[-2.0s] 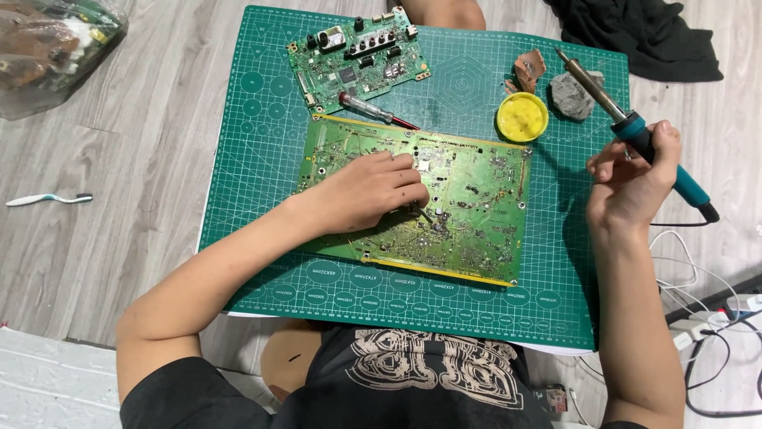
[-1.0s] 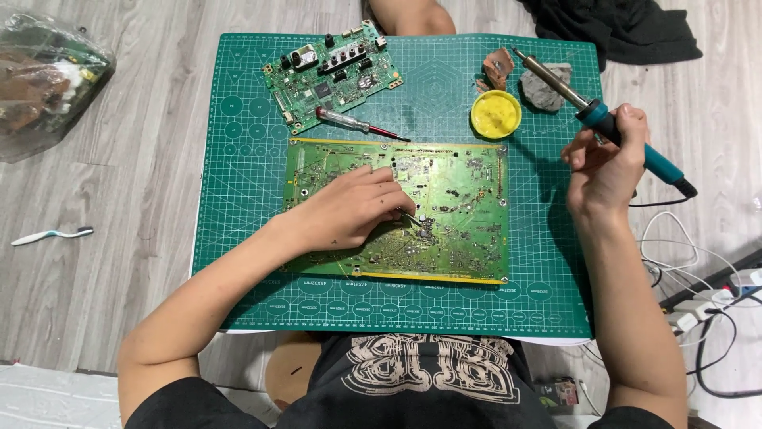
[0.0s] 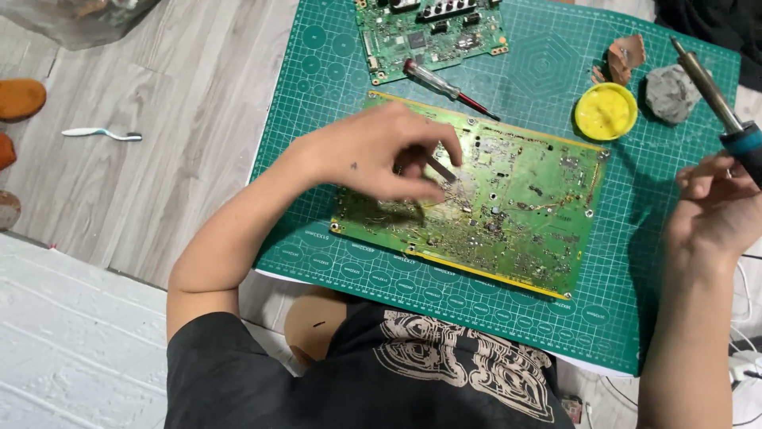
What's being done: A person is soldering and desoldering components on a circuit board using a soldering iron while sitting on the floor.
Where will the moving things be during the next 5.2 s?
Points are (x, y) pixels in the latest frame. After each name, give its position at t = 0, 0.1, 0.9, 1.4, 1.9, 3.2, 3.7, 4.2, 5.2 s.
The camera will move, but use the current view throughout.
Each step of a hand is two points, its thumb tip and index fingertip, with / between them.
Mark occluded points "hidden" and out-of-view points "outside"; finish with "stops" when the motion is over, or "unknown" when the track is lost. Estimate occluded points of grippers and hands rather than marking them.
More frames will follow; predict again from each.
teal-handled soldering iron: (745, 143) (745, 140) (740, 127) (734, 110) (731, 114) outside (757, 149) (759, 153) (761, 156)
metal tweezers: (438, 168) (445, 194) (450, 103) (442, 117) (442, 103) (453, 114) (465, 109) (479, 116) (499, 151)
left hand: (437, 199)/(451, 171) (416, 246)/(452, 202) (432, 117)/(455, 107) (418, 126)/(444, 118) (432, 134)/(443, 111) (451, 120)/(463, 115) (451, 119)/(474, 109) (437, 133)/(465, 112) (485, 147)/(487, 143)
right hand: (758, 168)/(737, 162) (761, 170)/(734, 159) (754, 160)/(743, 162) (761, 149)/(744, 146) (756, 153)/(740, 157) outside outside outside outside

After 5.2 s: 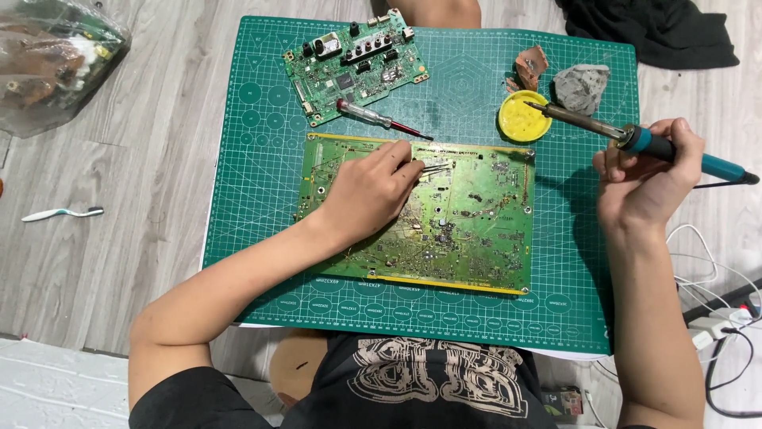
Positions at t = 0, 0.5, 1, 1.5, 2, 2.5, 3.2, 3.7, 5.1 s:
metal tweezers: (426, 169) (423, 171) (425, 170) (420, 167) (417, 170) (424, 167) (430, 162) (424, 148) (415, 131)
left hand: (413, 168)/(415, 165) (412, 170)/(413, 168) (414, 170)/(415, 161) (411, 164)/(415, 159) (406, 165)/(410, 161) (412, 160)/(418, 156) (422, 160)/(423, 151) (425, 168)/(420, 150) (412, 148)/(416, 121)
right hand: (686, 123)/(659, 138) (681, 125)/(652, 138) (681, 125)/(653, 141) (680, 126)/(650, 140) (675, 125)/(647, 140) (675, 125)/(647, 141) (678, 122)/(651, 137) (678, 122)/(653, 136) (671, 119)/(625, 122)

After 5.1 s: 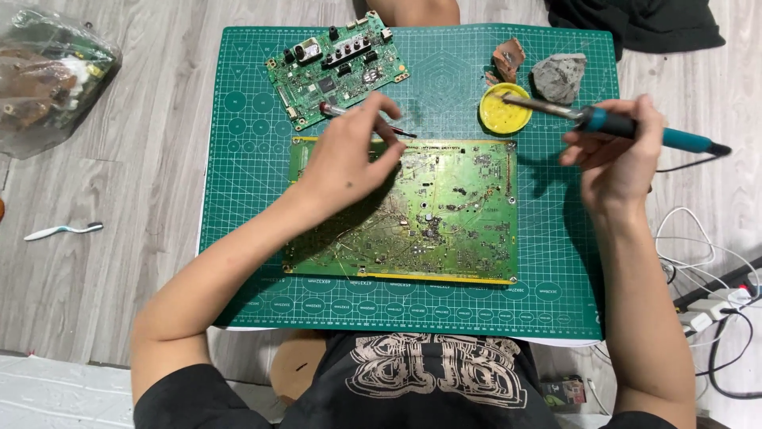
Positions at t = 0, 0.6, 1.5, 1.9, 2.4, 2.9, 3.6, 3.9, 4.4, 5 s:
teal-handled soldering iron: (605, 122) (564, 160) (563, 161) (569, 160) (576, 154) (578, 152) stops
metal tweezers: (394, 130) (388, 156) (392, 160) (400, 165) (409, 164) (412, 162) (413, 161) stops
left hand: (393, 147)/(395, 120) (374, 155)/(373, 146) (377, 163)/(378, 156) (386, 170)/(388, 162) (398, 165)/(406, 160) (393, 160)/(399, 154) (390, 164)/(390, 163) (397, 164)/(401, 164) (399, 160)/(404, 159) (400, 157)/(403, 152)
right hand: (648, 102)/(603, 108) (535, 145)/(558, 147) (549, 137)/(563, 153) (554, 137)/(569, 151) (565, 128)/(579, 147) (562, 128)/(574, 145) stops

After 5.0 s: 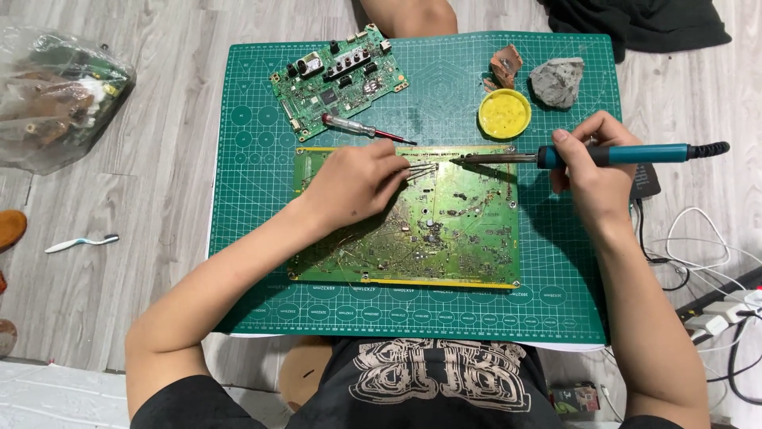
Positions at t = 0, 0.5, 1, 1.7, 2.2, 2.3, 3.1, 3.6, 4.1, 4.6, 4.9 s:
left hand: (400, 172)/(403, 167) (390, 160)/(394, 155) (392, 159)/(401, 150) (389, 156)/(400, 146) (390, 154)/(399, 147) (389, 156)/(399, 148) (399, 161)/(396, 151) (399, 168)/(395, 158) (399, 172)/(400, 165) (404, 157)/(407, 150) (399, 162)/(406, 152)

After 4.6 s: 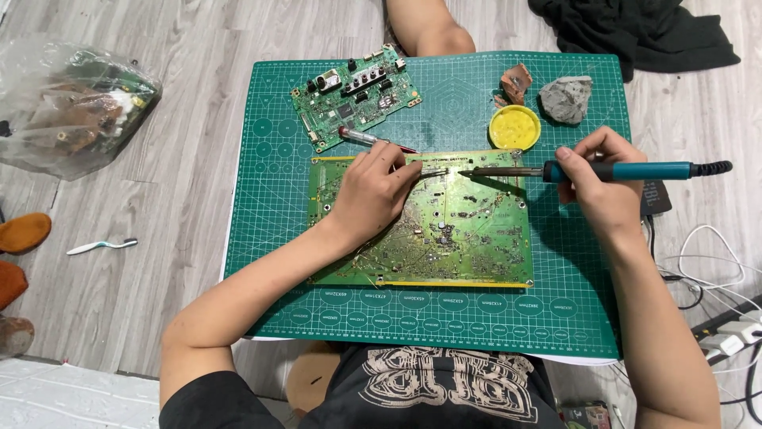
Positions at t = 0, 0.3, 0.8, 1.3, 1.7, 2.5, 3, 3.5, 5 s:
left hand: (416, 171)/(419, 164) (411, 175)/(417, 166) (413, 174)/(415, 175) (414, 168)/(414, 181) (415, 166)/(416, 177) (417, 168)/(409, 173) (410, 168)/(407, 168) (405, 188)/(405, 182) (419, 174)/(421, 180)
right hand: (559, 152)/(575, 164) (560, 151)/(575, 163) (558, 151)/(572, 162) (553, 152)/(569, 164) (553, 149)/(560, 163) (555, 149)/(561, 160) (556, 150)/(561, 162) (551, 152)/(559, 165) (553, 156)/(568, 167)

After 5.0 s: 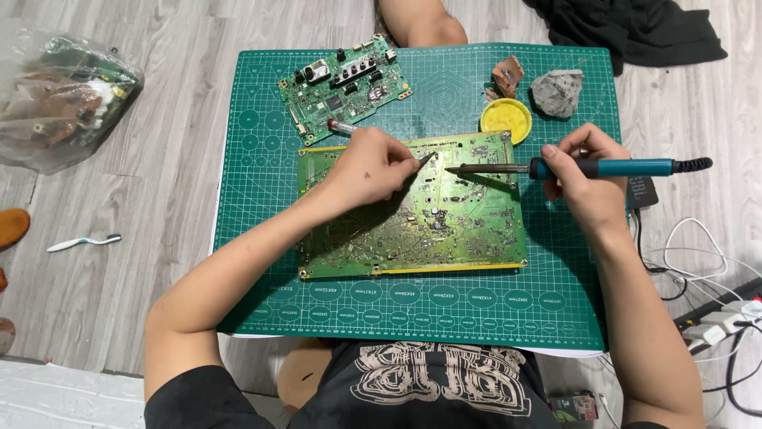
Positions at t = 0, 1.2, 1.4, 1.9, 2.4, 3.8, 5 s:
teal-handled soldering iron: (573, 168) (574, 169) (574, 168) (574, 169) (577, 169) (530, 169) (531, 171)
metal tweezers: (421, 162) (427, 158) (422, 155) (373, 167) (355, 148) (369, 167) (385, 163)
left hand: (412, 166)/(414, 173) (411, 164)/(399, 175) (414, 156)/(413, 161) (385, 170)/(389, 160) (359, 158)/(369, 139) (353, 174)/(365, 175) (367, 182)/(369, 139)
right hand: (544, 149)/(559, 160) (546, 150)/(557, 160) (546, 149)/(557, 159) (547, 150)/(561, 161) (557, 146)/(568, 155) (522, 154)/(535, 149) (524, 153)/(533, 150)

